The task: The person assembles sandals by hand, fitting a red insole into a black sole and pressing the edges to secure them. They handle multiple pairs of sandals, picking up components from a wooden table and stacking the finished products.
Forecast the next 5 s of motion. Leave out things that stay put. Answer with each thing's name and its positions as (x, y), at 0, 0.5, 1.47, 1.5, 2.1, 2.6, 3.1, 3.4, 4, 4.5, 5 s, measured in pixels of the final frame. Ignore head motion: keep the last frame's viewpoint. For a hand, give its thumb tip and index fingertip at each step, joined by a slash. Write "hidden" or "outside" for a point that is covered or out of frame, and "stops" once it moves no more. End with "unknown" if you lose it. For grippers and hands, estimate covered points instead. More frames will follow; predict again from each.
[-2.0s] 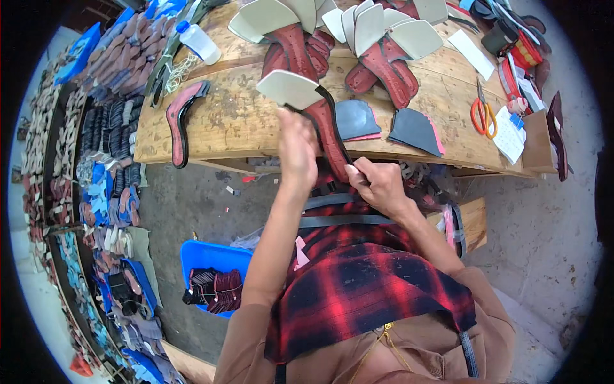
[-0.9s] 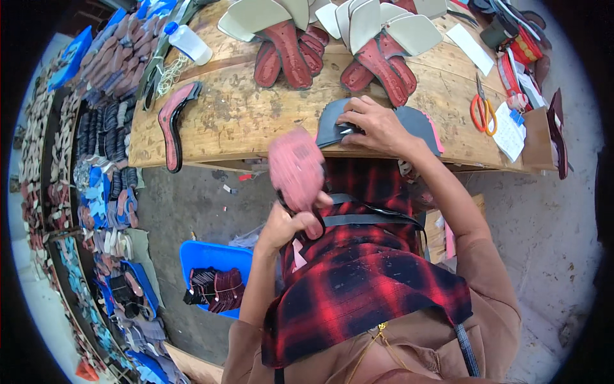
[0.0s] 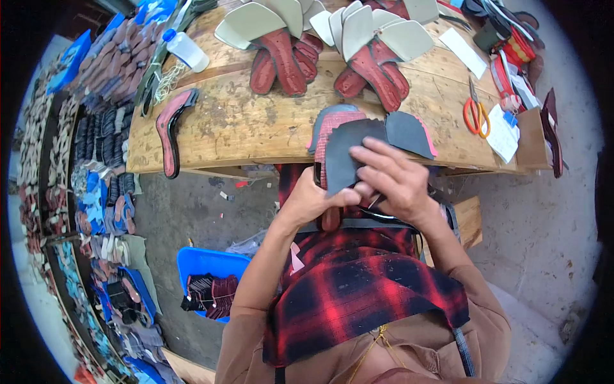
red insole with cream toe and black edging: (326, 168) (300, 185) (348, 185) (349, 185) (297, 159) (170, 119) (164, 124) stops
red insole with cream toe: (275, 43) (275, 43) (275, 43) (275, 43) (275, 43) (275, 43) (275, 43) (275, 43) (273, 44) (263, 55) (341, 180)
dark gray toe cover piece: (351, 154) (365, 157) (351, 168) (351, 168) (314, 154) (191, 96) stops
black and gray edging strip: (307, 209) (307, 209) (307, 209) (307, 209) (307, 209) (307, 209) (306, 193) (322, 191) (372, 166) (381, 175) (370, 155)
small black thread snips: (376, 200) (411, 156) (398, 170) (397, 169) (378, 168) (345, 182) (317, 194) hidden hidden hidden (394, 150)
left hand: (358, 194)/(354, 173) (296, 200)/(318, 173) (345, 202)/(348, 193) (346, 200)/(349, 191) (293, 182)/(270, 163) (176, 129)/(161, 131) (307, 221)/(319, 223) (313, 184)/(327, 179) (278, 40)/(257, 48) (290, 60)/(266, 58) (340, 174)/(345, 167)
right hand: (381, 166)/(378, 160) (393, 151)/(385, 158) (385, 162)/(373, 167) (384, 162)/(373, 169) (373, 155)/(355, 159) (331, 192)/(328, 188) (311, 199)/(314, 193) (333, 196)/(332, 200) (375, 167)/(366, 161) (373, 175)/(370, 168) (373, 151)/(372, 147)

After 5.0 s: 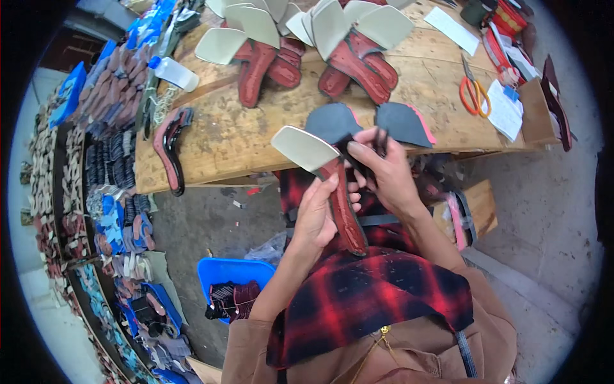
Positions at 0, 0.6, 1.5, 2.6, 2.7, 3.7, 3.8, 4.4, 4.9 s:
red insole with cream toe: (333, 180) (349, 189) (388, 143) (216, 215) (225, 215) (308, 218) (306, 212) (320, 215) (319, 234)
black and gray edging strip: (351, 154) (363, 165) (410, 114) (241, 223) (247, 220) (292, 192) (291, 190) (324, 163) (319, 175)
small black thread snips: (380, 144) (385, 155) hidden (289, 233) (296, 210) (332, 196) (331, 198) (355, 158) (345, 173)
left hand: (331, 174)/(337, 167) (353, 183)/(354, 179) (364, 157)/(351, 122) (189, 239)/(254, 207) (231, 248)/(270, 212) (315, 239)/(311, 222) (320, 232)/(316, 203) (329, 232)/(316, 193) (307, 239)/(312, 242)
right hand: (358, 148)/(357, 144) (366, 155)/(369, 160) (399, 122)/(405, 133) (264, 212)/(260, 221) (270, 206)/(268, 218) (315, 183)/(306, 183) (328, 161)/(298, 177) (344, 151)/(333, 167) (343, 159)/(333, 181)

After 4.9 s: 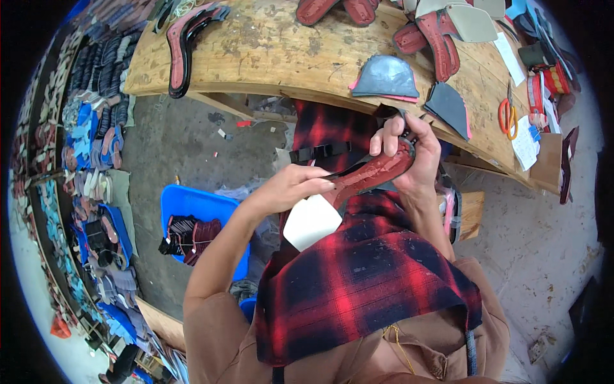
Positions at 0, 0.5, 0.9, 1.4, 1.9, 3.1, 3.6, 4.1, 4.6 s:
red insole with cream toe: (350, 182) (344, 157) (338, 179) (320, 198) (365, 165) (367, 144) (376, 151) (383, 150) (348, 175)
black and gray edging strip: (389, 117) (379, 104) (395, 130) (374, 152) (402, 120) (421, 103) (408, 135) (378, 132) (357, 153)
small black thread snips: (413, 127) (415, 92) (437, 119) (429, 134) (418, 153) (439, 130) hidden hidden hidden
left hand: (327, 185)/(329, 190) (380, 185)/(367, 116) (371, 209)/(369, 146) (336, 224)/(345, 175) (396, 194)/(395, 142) (364, 58)/(359, 46) (355, 80)/(359, 73) (365, 196)/(363, 140) (328, 210)/(335, 165)
right hand: (413, 112)/(399, 129) (393, 74)/(368, 74) (412, 105)/(398, 111) (395, 168)/(385, 162) (438, 116)/(376, 113) (416, 107)/(397, 95) (407, 147)/(383, 129) (422, 160)/(368, 122) (380, 163)/(364, 138)

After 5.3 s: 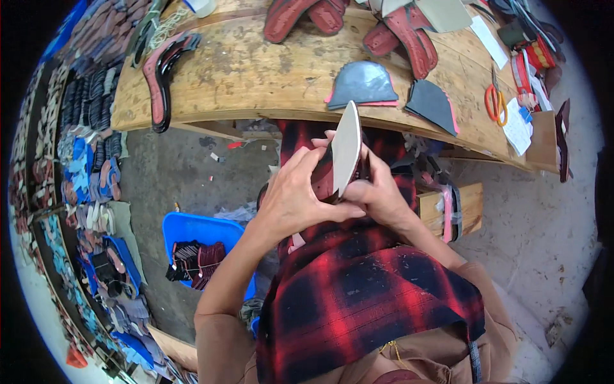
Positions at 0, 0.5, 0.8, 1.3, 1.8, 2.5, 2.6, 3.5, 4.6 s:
red insole with cream toe: (331, 173) (330, 204) (327, 191) (314, 198) (287, 213) (371, 187) (369, 192) (346, 148) (314, 94)
black and gray edging strip: (328, 154) (356, 153) (344, 141) (336, 154) (319, 171) (384, 202) (380, 208) (364, 169) (328, 70)
small black thread snips: hidden (401, 143) (382, 152) (352, 167) (325, 180) hidden hidden hidden hidden
left hand: (354, 213)/(326, 149) (347, 254)/(324, 186) (342, 238)/(332, 158) (323, 242)/(321, 164) (289, 258)/(302, 184) (355, 155)/(361, 173) (359, 171)/(353, 183) (330, 102)/(345, 107) (290, 79)/(319, 77)
right hand: (345, 172)/(332, 139) (369, 143)/(372, 149) (350, 141)/(349, 148) (358, 158)/(344, 181) (326, 179)/(321, 180) (395, 143)/(381, 128) (389, 148)/(375, 137) (370, 116)/(361, 107) (344, 82)/(338, 85)

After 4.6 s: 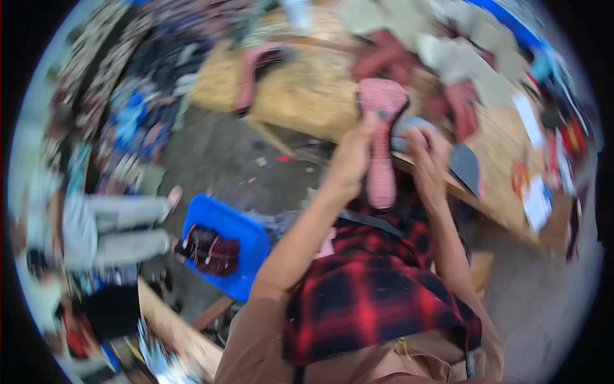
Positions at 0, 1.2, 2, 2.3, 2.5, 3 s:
red insole with cream toe: (381, 134) (412, 206) (413, 191) (420, 169) (408, 188) (385, 174)
dark gray toe cover piece: (411, 132) (410, 136) (423, 128) (504, 140) (428, 159) (405, 164)
left hand: (368, 117)/(388, 123) (405, 215)/(413, 202) (399, 196)/(402, 186) (415, 194)/(418, 178) (420, 197)/(428, 174) (407, 183)/(400, 177)
right hand: (405, 133)/(400, 134) (420, 145)/(421, 135) (434, 131)/(437, 121) (496, 153)/(501, 150) (442, 185)/(445, 178) (430, 161)/(421, 162)

